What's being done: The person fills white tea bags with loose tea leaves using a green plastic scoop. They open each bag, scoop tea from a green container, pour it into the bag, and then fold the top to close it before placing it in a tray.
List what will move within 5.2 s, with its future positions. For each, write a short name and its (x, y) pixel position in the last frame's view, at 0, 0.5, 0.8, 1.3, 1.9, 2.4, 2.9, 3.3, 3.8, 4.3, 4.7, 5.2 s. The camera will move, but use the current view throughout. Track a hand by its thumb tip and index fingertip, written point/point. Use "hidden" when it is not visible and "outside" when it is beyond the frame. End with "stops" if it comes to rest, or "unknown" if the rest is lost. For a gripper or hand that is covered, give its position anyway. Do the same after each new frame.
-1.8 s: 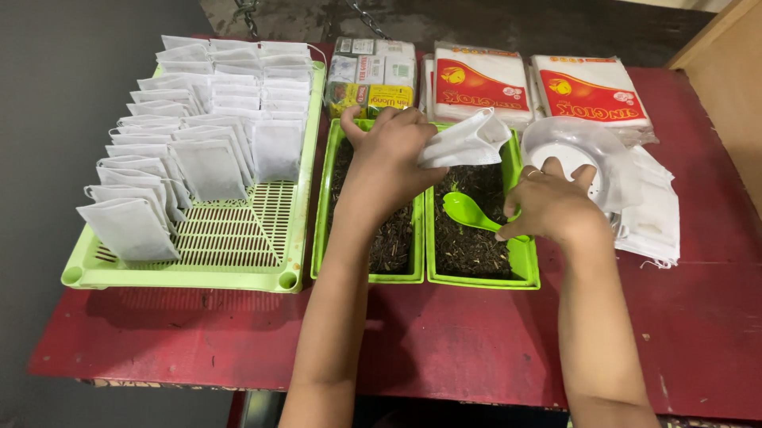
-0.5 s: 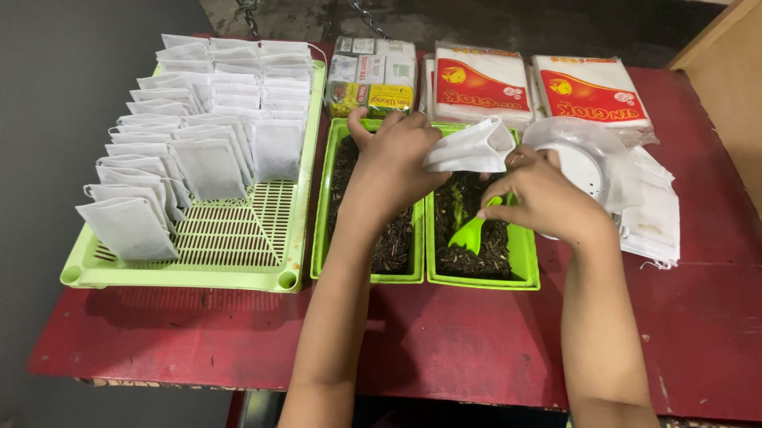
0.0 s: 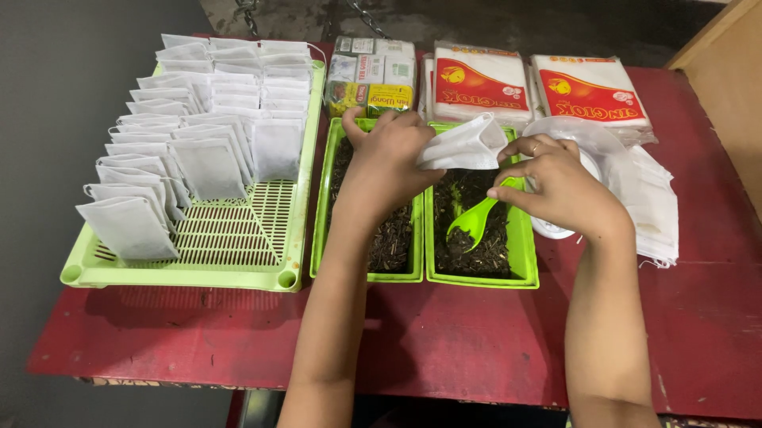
white tea bag: (464, 145) (435, 169) (433, 176) (459, 183) (459, 171) (434, 147) (438, 147) (480, 143) (493, 146) (497, 141) (491, 123) (501, 104)
green plastic scoop: (479, 216) (504, 191) (530, 163) (536, 147) (534, 132) (499, 178) (481, 209) stops
left hand: (439, 177)/(430, 148) (397, 191)/(396, 187) (397, 194)/(395, 192) (438, 217)/(422, 207) (449, 207)/(431, 198) (410, 178)/(406, 165) (415, 179)/(409, 165) (454, 179)/(452, 153) (481, 194)/(454, 142) (489, 187)/(479, 159) (487, 170)/(470, 148) (470, 159)/(453, 145)
right hand: (491, 197)/(498, 190) (533, 154)/(537, 158) (586, 121)/(588, 131) (592, 112)/(595, 123) (598, 147)/(600, 128) (527, 142)/(535, 144) (526, 178)/(527, 182) (487, 167)/(505, 163) (521, 140)/(525, 143) (535, 133)/(536, 118) (490, 169)/(489, 147) (491, 161)/(491, 133)

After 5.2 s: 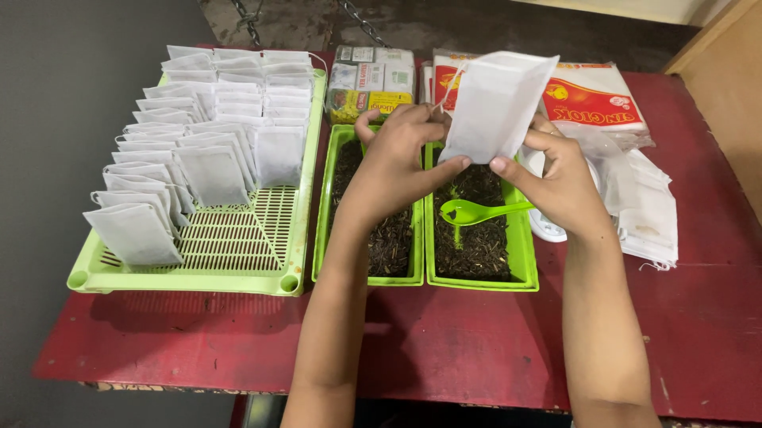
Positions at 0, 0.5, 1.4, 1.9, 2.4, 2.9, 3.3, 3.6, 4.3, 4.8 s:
white tea bag: (497, 109) (508, 111) (502, 126) (496, 142) (511, 135) (495, 114) (490, 122) (497, 125) (503, 141) (502, 126)
left hand: (467, 163)/(450, 150) (470, 156)/(465, 146) (477, 176)/(459, 161) (497, 193)/(474, 145) (487, 186)/(477, 168) (485, 163)/(469, 158) (483, 160)/(470, 144) (493, 182)/(479, 152) (483, 195)/(477, 171) (496, 173)/(477, 172)
right hand: (488, 165)/(488, 138) (479, 168)/(479, 142) (492, 170)/(495, 153) (499, 155)/(502, 145) (491, 166)/(490, 147) (486, 164)/(489, 144) (484, 163)/(487, 135) (503, 150)/(505, 140) (486, 175)/(486, 157) (497, 163)/(500, 165)

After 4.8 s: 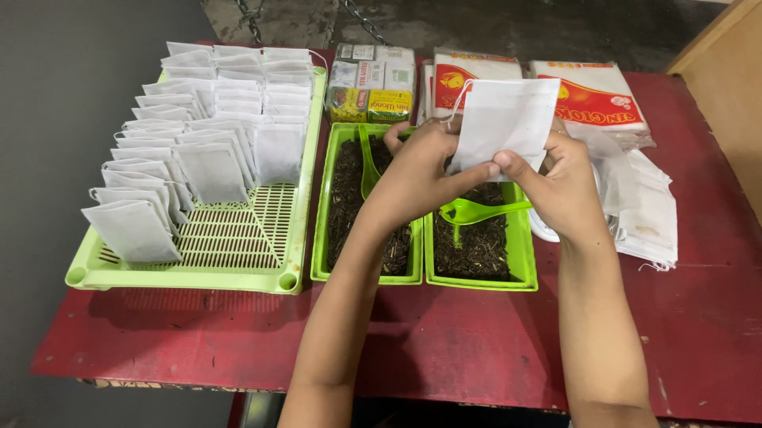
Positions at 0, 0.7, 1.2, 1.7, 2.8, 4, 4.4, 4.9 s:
white tea bag: (504, 125) (505, 148) (496, 162) (493, 175) (486, 169) (481, 178) (477, 180) (486, 169)
left hand: (497, 172)/(478, 171) (496, 162)/(483, 143) (482, 159)/(480, 144) (481, 155)/(482, 147) (480, 160)/(478, 142) (488, 172)/(483, 152) (478, 161)/(472, 158) (505, 201)/(484, 156)
right hand: (498, 162)/(501, 164) (501, 154)/(505, 141) (501, 152)/(502, 145) (483, 166)/(490, 154) (489, 159)/(501, 149) (492, 166)/(503, 152) (498, 163)/(503, 155) (502, 164)/(509, 153)

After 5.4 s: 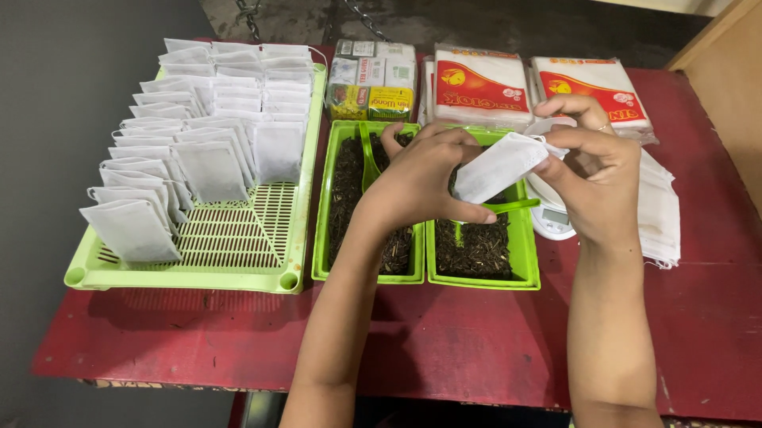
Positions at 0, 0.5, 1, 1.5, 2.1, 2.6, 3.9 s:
white tea bag: (500, 168) (493, 145) (482, 143) (484, 144) (488, 145) (488, 146) (434, 141)
green plastic scoop: (488, 209) (488, 209) (479, 210) (480, 198) (468, 182) (472, 190) (513, 186)
left hand: (493, 228)/(481, 171) (472, 193)/(453, 161) (461, 182)/(450, 136) (456, 181)/(452, 134) (457, 181)/(455, 138) (457, 182)/(455, 136) (416, 174)/(401, 159)
right hand: (532, 157)/(532, 141) (558, 128)/(534, 113) (511, 218)/(512, 208) (506, 197)/(526, 189) (503, 172)/(508, 146) (492, 184)/(502, 143) (543, 145)/(547, 150)

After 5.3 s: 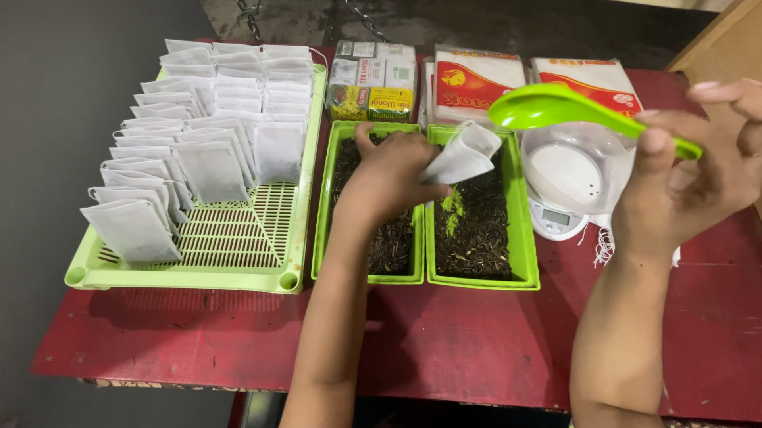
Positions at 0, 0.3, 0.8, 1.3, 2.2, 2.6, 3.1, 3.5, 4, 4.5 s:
white tea bag: (462, 156) (446, 141) (450, 142) (460, 143) (480, 163) (484, 127) (512, 105) (507, 109) (509, 122) (509, 138)
green plastic scoop: (571, 111) (518, 162) (470, 198) (474, 208) stops
left hand: (448, 194)/(428, 180) (433, 178)/(411, 165) (433, 181)/(416, 160) (443, 181)/(425, 162) (469, 215)/(458, 152) (474, 178)/(471, 157) (473, 164)/(461, 155) (479, 171)/(460, 153) (485, 183)/(472, 168) (484, 193)/(468, 174)
right hand: (662, 132)/(645, 115) (553, 134)/(561, 141) (495, 174)/(499, 175) (512, 190)/(514, 191) (519, 149)/(517, 145) (492, 175)/(489, 147) (491, 173)/(494, 144) (486, 174)/(490, 147) (489, 179)/(491, 157) (498, 188)/(500, 156)

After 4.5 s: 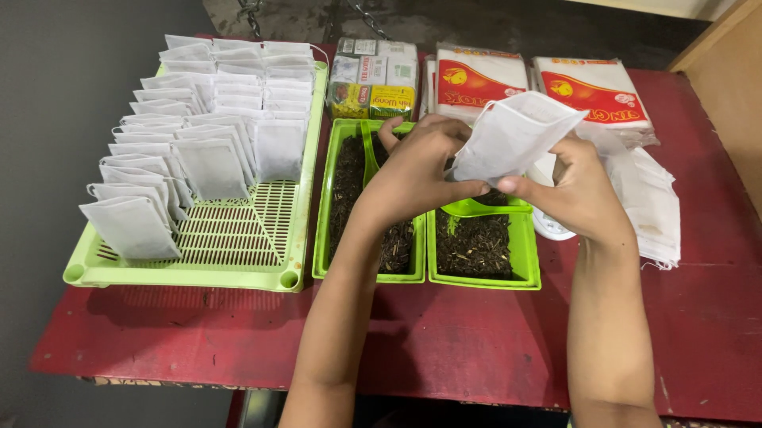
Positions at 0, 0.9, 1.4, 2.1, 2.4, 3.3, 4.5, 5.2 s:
white tea bag: (512, 138) (520, 144) (511, 133) (507, 131) (511, 127) (500, 126) (472, 125) (563, 120)
left hand: (487, 193)/(471, 174) (505, 189)/(478, 162) (486, 154)/(474, 156) (503, 183)/(484, 141) (500, 167)/(486, 146) (465, 139)/(461, 146) (443, 133)/(436, 134) (539, 127)/(531, 126)
right hand: (501, 188)/(502, 155) (503, 161)/(513, 140) (496, 153)/(502, 139) (500, 151)/(511, 128) (507, 150)/(511, 137) (510, 137)/(505, 142) (498, 139)/(501, 134) (585, 131)/(589, 128)

